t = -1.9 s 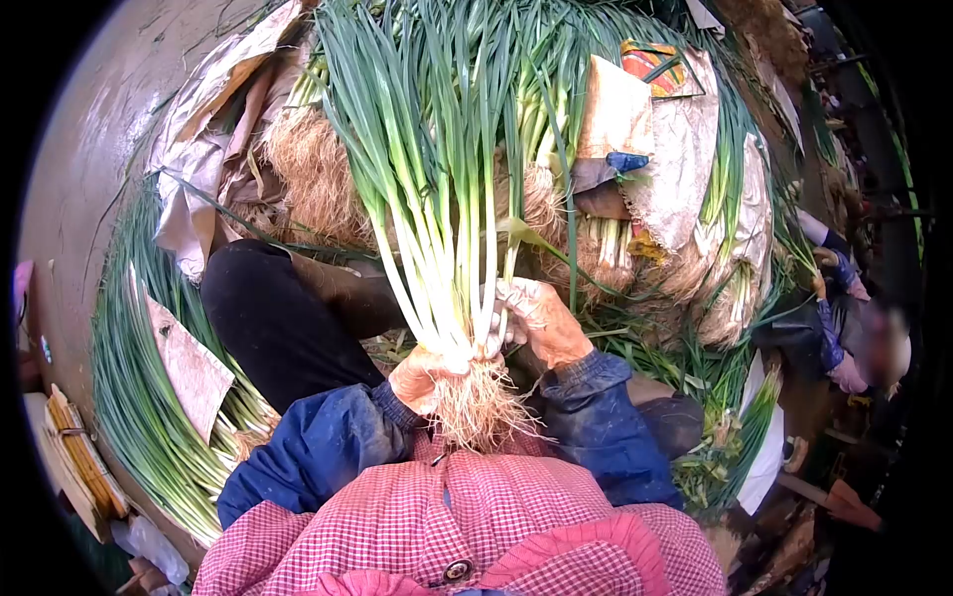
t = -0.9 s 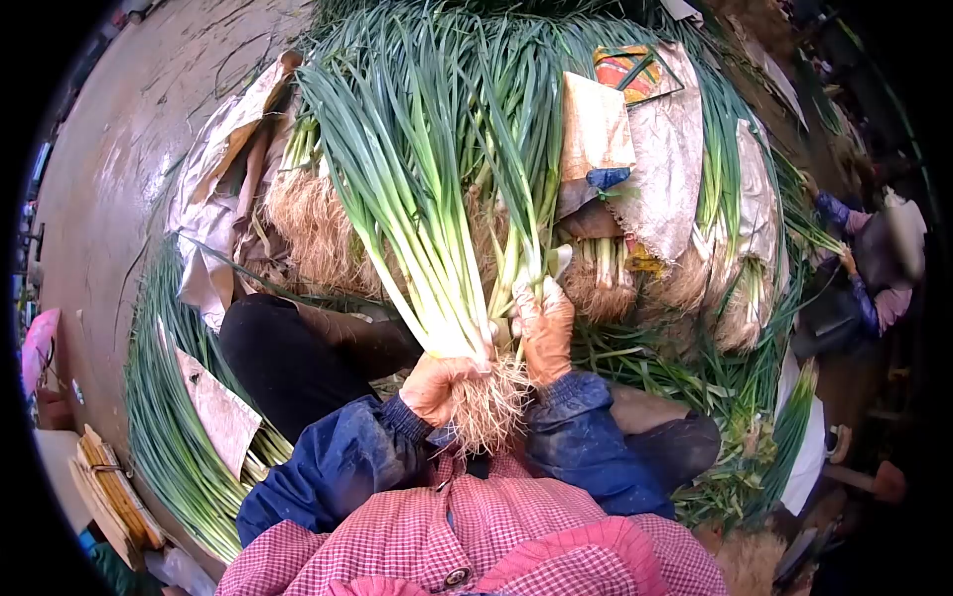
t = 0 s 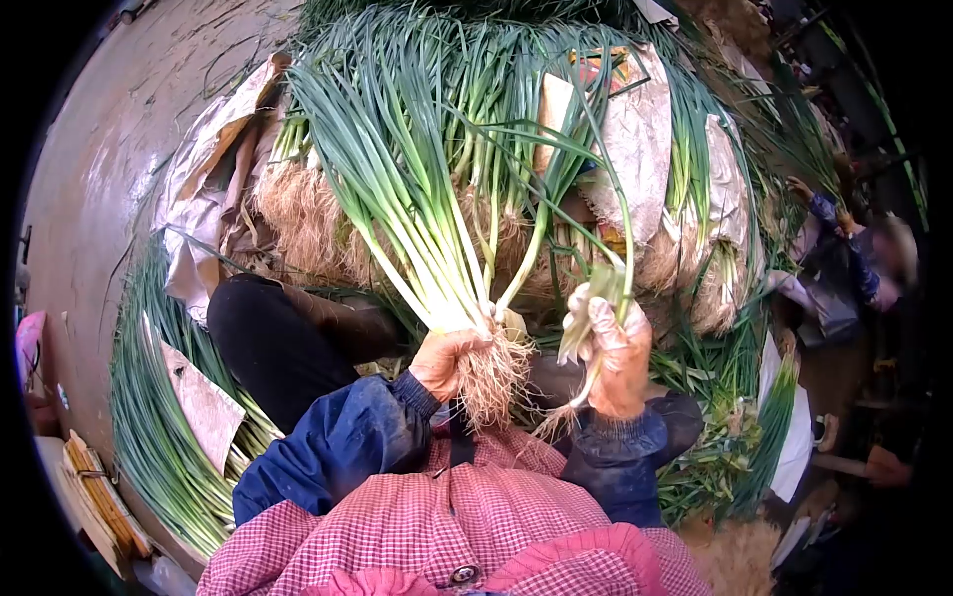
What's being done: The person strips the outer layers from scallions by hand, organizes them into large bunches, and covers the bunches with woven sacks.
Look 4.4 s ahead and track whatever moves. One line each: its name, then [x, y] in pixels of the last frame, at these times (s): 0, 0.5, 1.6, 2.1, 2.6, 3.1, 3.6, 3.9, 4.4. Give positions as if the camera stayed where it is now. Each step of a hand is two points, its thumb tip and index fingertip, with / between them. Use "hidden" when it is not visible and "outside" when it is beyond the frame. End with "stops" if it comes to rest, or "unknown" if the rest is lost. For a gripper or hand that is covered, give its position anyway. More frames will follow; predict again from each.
bunch of peeled scallions: [424, 238] [422, 244] [412, 247] [382, 221] [401, 226] [412, 239] [401, 238] [381, 234] [365, 222]
thin single scallion: [627, 253] [595, 263] [478, 261] hidden hidden hidden hidden hidden hidden
leafy scallion stalks: hidden hidden hidden [525, 157] [497, 197] [499, 249] [490, 242] [476, 231] [436, 221]
left hand: [483, 339]/[494, 312] [477, 350]/[482, 320] [462, 373]/[483, 332] [407, 348]/[442, 301] [435, 343]/[464, 305] [457, 358]/[467, 325] [428, 377]/[455, 361] [402, 378]/[435, 354] [366, 369]/[404, 345]
right hand: [598, 296]/[588, 294] [572, 308]/[561, 297] [491, 280]/[487, 262] [514, 204]/[535, 197] [479, 261]/[486, 267] [494, 326]/[498, 324] [531, 144]/[525, 143] [535, 135]/[541, 114] [534, 185]/[536, 178]

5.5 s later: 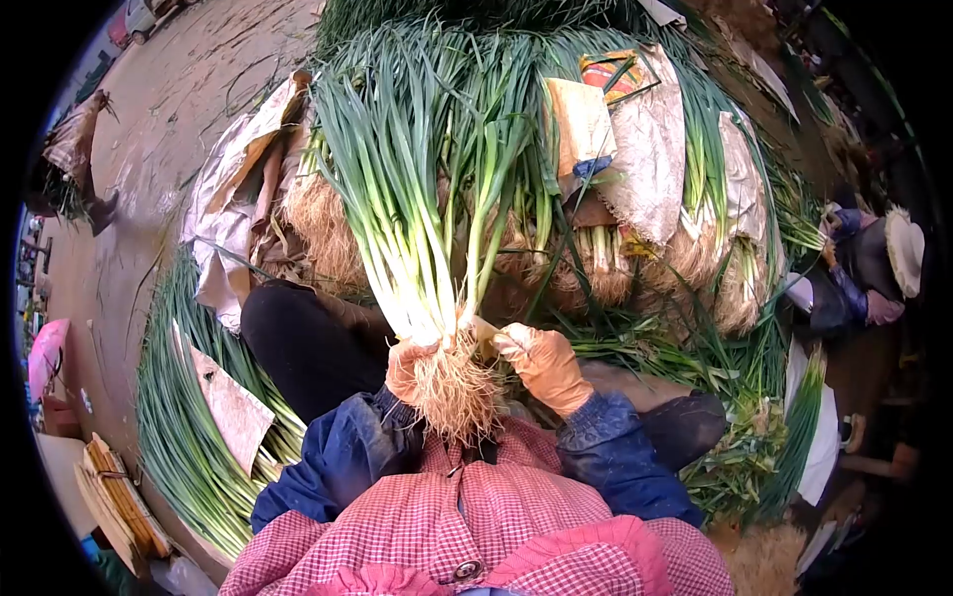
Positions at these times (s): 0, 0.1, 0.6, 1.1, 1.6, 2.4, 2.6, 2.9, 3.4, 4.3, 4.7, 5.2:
bunch of peeled scallions: [414, 246] [430, 246] [434, 242] [445, 243] [441, 247] [433, 258] [425, 263] [426, 263] [422, 266] [391, 259] [369, 251] [306, 168]
leafy scallion stalks: [481, 253] [506, 254] [506, 245] [537, 238] [524, 249] [507, 267] [509, 266] [519, 253] hidden hidden hidden hidden
left hand: [435, 344]/[466, 323] [459, 349]/[484, 328] [477, 350]/[484, 322] [492, 354]/[497, 326] [484, 345]/[498, 325] [457, 354]/[486, 331] [450, 360]/[478, 338] [453, 359]/[475, 352] [444, 366]/[471, 341] [444, 384]/[456, 351] [410, 365]/[452, 347] [253, 294]/[349, 224]
right hand: [501, 342]/[497, 338] [547, 396]/[540, 383] [519, 318]/[519, 295] [524, 301]/[523, 288] [506, 331]/[493, 318] [592, 368]/[603, 337] [526, 321]/[527, 305] [493, 302]/[502, 304] [469, 309]/[471, 298] [402, 237]/[401, 236] [533, 152]/[539, 148] [548, 316]/[539, 307]

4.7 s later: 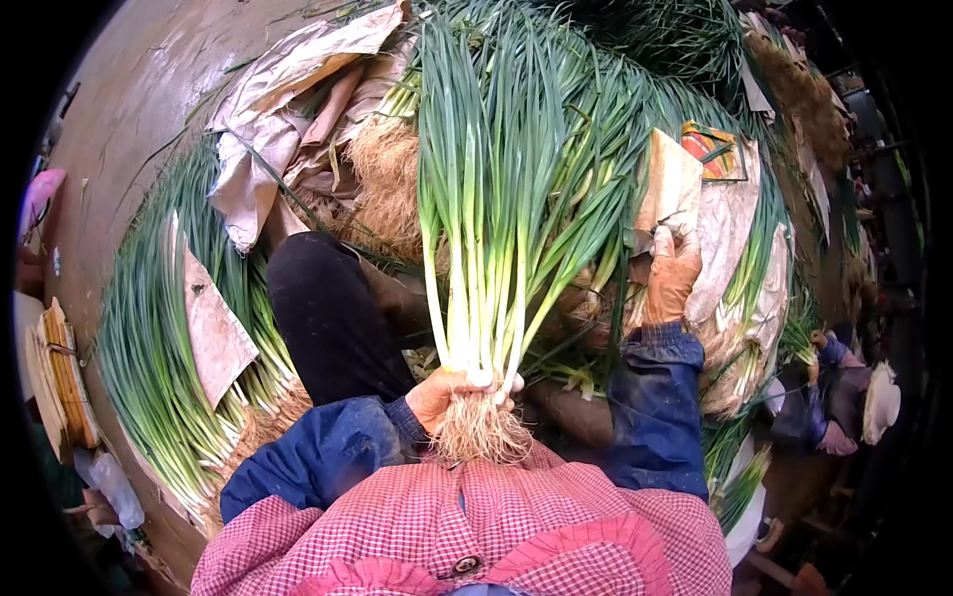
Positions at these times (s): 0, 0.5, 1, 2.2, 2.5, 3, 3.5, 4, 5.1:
bunch of peeled scallions: [479, 253] [449, 134] [247, 27] hidden [142, 432] [166, 451] [162, 444] stops
woven sack with colorful print: [214, 328] [214, 328] [214, 328] [214, 328] [214, 328] [214, 328] [214, 328] [154, 491] [164, 473]
left hand: [478, 382]/[513, 370] [493, 358]/[585, 284] [357, 134]/[345, 105] [136, 463]/[116, 442] [196, 504]/[185, 492] [214, 505]/[195, 503] [219, 462]/[202, 447] [180, 531]/[177, 535] [177, 515]/[180, 518]
right hand: [660, 223]/[661, 218] [604, 368]/[596, 355] [551, 283]/[546, 260] [513, 360]/[515, 355] [495, 353]/[505, 348] [453, 320]/[460, 323] [460, 306]/[458, 302] [173, 298]/[182, 291] [235, 318]/[240, 320]

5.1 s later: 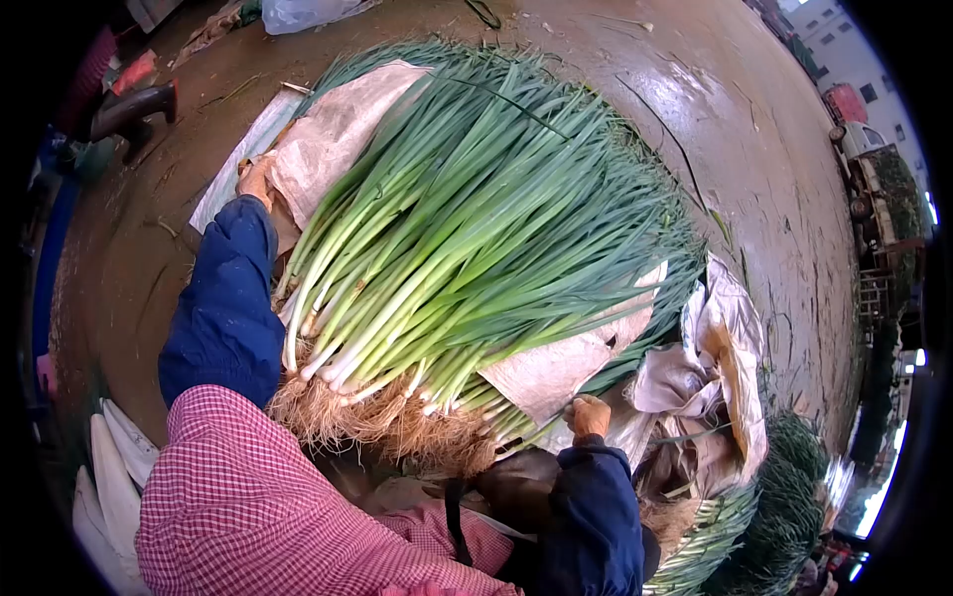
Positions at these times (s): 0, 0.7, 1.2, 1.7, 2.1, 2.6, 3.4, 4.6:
bunch of peeled scallions: [417, 246] [417, 246] [417, 246] [417, 246] [417, 246] [417, 246] [359, 486] [244, 252]
woven sack with colorful print: [335, 142] [409, 121] [450, 183] [525, 211] [502, 215] [520, 226] [512, 479] [329, 153]
left hand: [271, 159]/[265, 157] [333, 180]/[346, 142] [413, 306]/[432, 262] [501, 375]/[514, 356] [452, 423]/[462, 399] [327, 446]/[331, 432] [326, 497]/[351, 484] [244, 328]/[247, 321]
right hand: [576, 396]/[571, 398] [582, 377]/[588, 376] [564, 374]/[562, 372] [496, 370]/[523, 348] [552, 325]/[536, 313] [550, 341]/[547, 322] outside/[428, 564] [300, 232]/[309, 224]

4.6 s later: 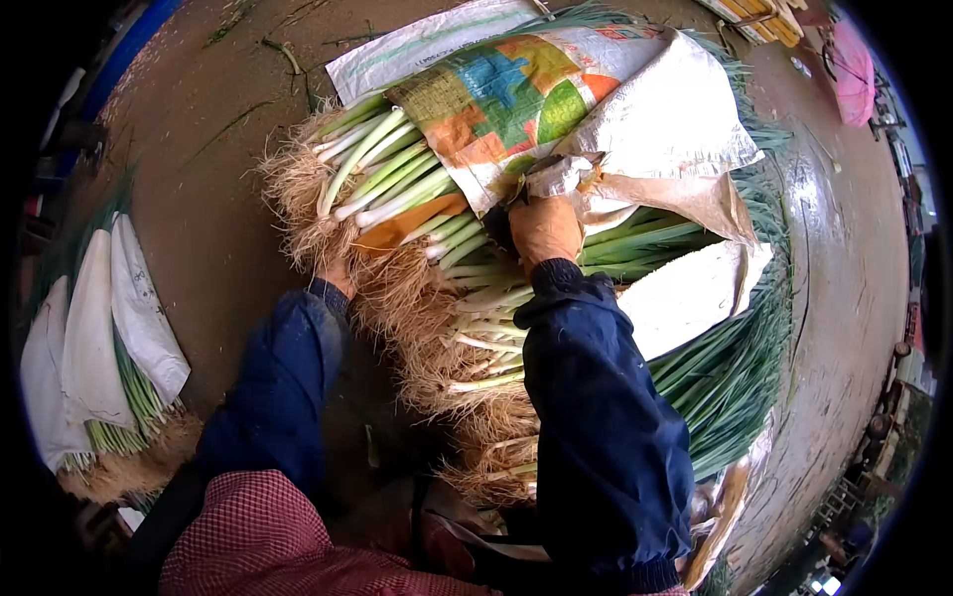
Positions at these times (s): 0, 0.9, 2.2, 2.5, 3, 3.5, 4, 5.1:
bunch of peeled scallions: [417, 171] [481, 108] outside stops
woven sack with colorful print: [573, 112] [492, 47] hidden hidden hidden hidden hidden hidden
large cream woven sack: [731, 536] [731, 536] [715, 581] outside outside outside outside outside
left hand: [346, 245]/[350, 233] [341, 236]/[346, 228] [614, 542]/[619, 534] outside/[676, 589] outside outside outside outside
right hand: [517, 199]/[528, 192] outside outside unknown

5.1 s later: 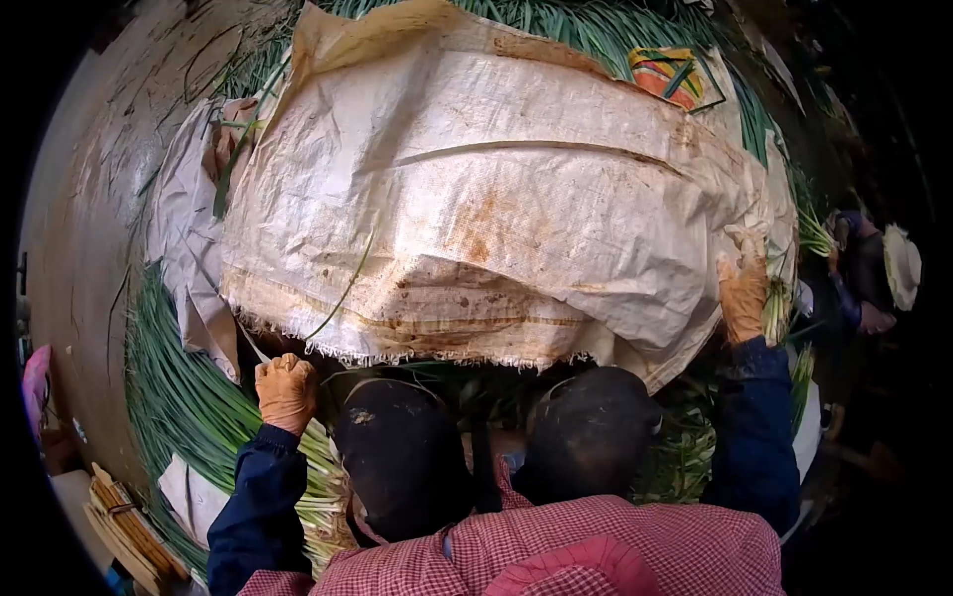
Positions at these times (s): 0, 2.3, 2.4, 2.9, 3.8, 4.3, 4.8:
large cream woven sack: [499, 201] [129, 535] [182, 593] [227, 548] [234, 501] [234, 501] hidden
loose scallion leaf scraps: hidden hidden hidden hidden [506, 379] [506, 379] [533, 380]

